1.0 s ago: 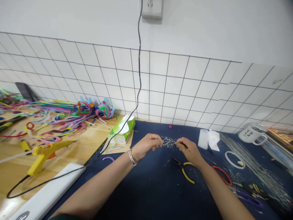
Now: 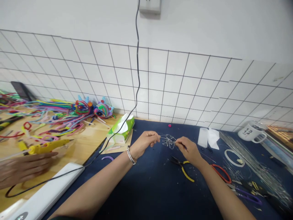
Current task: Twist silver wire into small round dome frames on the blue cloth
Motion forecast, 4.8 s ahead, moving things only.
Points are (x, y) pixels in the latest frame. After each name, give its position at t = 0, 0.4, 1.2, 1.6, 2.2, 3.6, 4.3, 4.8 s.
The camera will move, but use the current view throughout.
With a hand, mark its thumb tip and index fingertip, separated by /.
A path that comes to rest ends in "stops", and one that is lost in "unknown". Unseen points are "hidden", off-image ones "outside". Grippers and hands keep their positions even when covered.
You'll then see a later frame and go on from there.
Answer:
round silver wire dome frame with loose tail: (169, 142) (171, 159) (169, 166) (169, 167) (170, 165) (161, 156) (146, 143) (153, 148)
left hand: (160, 137)/(160, 141) (165, 157)/(165, 161) (164, 168)/(163, 173) (166, 170)/(163, 174) (163, 172)/(162, 169) (154, 160)/(158, 158) (141, 146)/(144, 145) (148, 151)/(148, 150)
right hand: (179, 144)/(176, 144) (176, 169)/(173, 166) (173, 180)/(169, 176) (172, 182)/(169, 177) (174, 178)/(171, 173) (171, 179)/(167, 172) (170, 179)/(166, 176) (168, 172)/(165, 171)

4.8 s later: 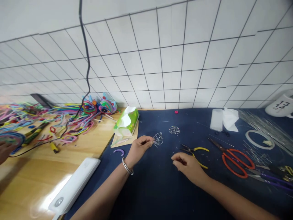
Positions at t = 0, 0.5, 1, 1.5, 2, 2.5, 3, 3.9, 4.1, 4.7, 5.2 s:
round silver wire dome frame with loose tail: (158, 139) (162, 141) (159, 140) (156, 139) (157, 140) (157, 140) (152, 136) (158, 146) (158, 145) (159, 147) (154, 134)
left hand: (153, 143)/(153, 141) (156, 144)/(158, 144) (153, 143)/(157, 142) (150, 141)/(153, 141) (151, 141)/(155, 140) (151, 141)/(155, 140) (147, 140)/(151, 140) (152, 145)/(155, 147) (152, 146)/(155, 147) (156, 149)/(158, 151) (153, 140)/(155, 140)
right hand: (176, 163)/(173, 161) (165, 153)/(164, 148) (168, 152)/(167, 149) (167, 154)/(166, 151) (166, 155)/(164, 152) (165, 156)/(164, 153) (165, 156)/(164, 153) (166, 160)/(158, 152) (166, 161)/(159, 151) (166, 158)/(163, 146) (167, 158)/(162, 147)

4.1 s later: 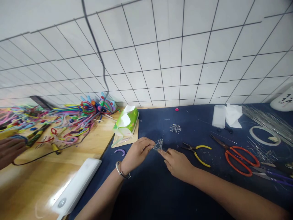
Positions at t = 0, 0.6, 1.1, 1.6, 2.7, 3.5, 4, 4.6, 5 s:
round silver wire dome frame with loose tail: (158, 145) (159, 146) (155, 133) (154, 136) (148, 136) (147, 135) (144, 141) (146, 139) (149, 135)
left hand: (152, 145)/(156, 147) (156, 149)/(159, 151) (153, 139)/(155, 139) (150, 142)/(154, 142) (147, 142)/(148, 143) (145, 142)/(146, 140) (144, 139)/(145, 140) (146, 141)/(149, 139) (151, 139)/(151, 134)
right hand: (167, 161)/(159, 150) (167, 158)/(163, 145) (168, 157)/(163, 146) (168, 158)/(163, 149) (168, 158)/(163, 152) (168, 158)/(163, 155) stops

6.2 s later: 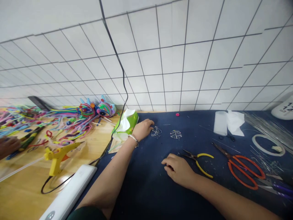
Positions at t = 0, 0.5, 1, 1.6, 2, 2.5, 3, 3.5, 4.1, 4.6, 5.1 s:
round silver wire dome frame with loose tail: (156, 131) (157, 132) (162, 139) (163, 142) (163, 142) (162, 141) (160, 143) (158, 139) stops
left hand: (153, 128)/(155, 125) (155, 129)/(155, 130) (159, 134)/(158, 135) (161, 138)/(161, 137) (161, 141)/(161, 138) (158, 140)/(161, 136) (157, 139)/(160, 135) (154, 141)/(159, 136) (146, 131)/(147, 133) (146, 142)/(147, 141) (151, 147)/(152, 147)
right hand: (168, 168)/(162, 165) (167, 168)/(162, 165) (167, 168)/(162, 165) (168, 157)/(164, 146) (166, 156)/(162, 147) (162, 150)/(160, 147) (160, 148)/(160, 148) (161, 148)/(157, 143) (157, 155)/(158, 156) (162, 156)/(165, 157) (167, 155)/(165, 153)

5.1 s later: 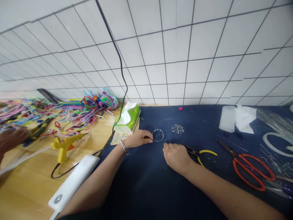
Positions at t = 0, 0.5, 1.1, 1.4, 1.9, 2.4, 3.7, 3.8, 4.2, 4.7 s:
left hand: (152, 141)/(152, 142) (152, 142)/(152, 142) (149, 132)/(149, 132) (148, 131)/(149, 131) (146, 134)/(149, 131) (149, 135)/(152, 135) (152, 137)/(154, 138) (153, 137)/(154, 138) (154, 138)/(154, 138) (153, 136)/(150, 139)
right hand: (167, 150)/(166, 148) (166, 151)/(165, 149) (163, 148)/(168, 153) (163, 147)/(163, 145) (161, 148)/(161, 146) (163, 153)/(155, 146) (154, 156)/(157, 150) (154, 157)/(155, 151) (154, 159)/(155, 155) (154, 157)/(156, 143)

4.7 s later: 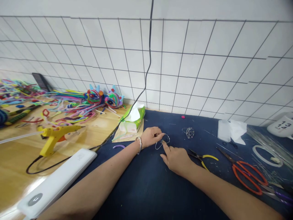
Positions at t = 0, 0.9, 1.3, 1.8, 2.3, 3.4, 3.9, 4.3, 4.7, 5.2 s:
small round silver wire dome frame: (190, 133) (190, 133) (190, 133) (190, 133) (189, 130) (190, 131) (192, 134) (195, 132) stops
left hand: (164, 134)/(159, 138) (166, 136)/(162, 139) (166, 137)/(162, 139) (164, 137)/(163, 138) (159, 129)/(158, 131) (160, 132)/(160, 134) (160, 132)/(160, 134) (160, 132)/(160, 134) (158, 135)/(160, 133) (159, 136)/(162, 132)
right hand: (163, 155)/(164, 143) (163, 157)/(164, 151) (164, 156)/(164, 152) (174, 144)/(173, 147) (184, 133)/(181, 132) (196, 129)/(194, 129) (194, 129)/(193, 131) (196, 128)/(195, 130) (184, 135)/(180, 134) (175, 143)/(170, 137)

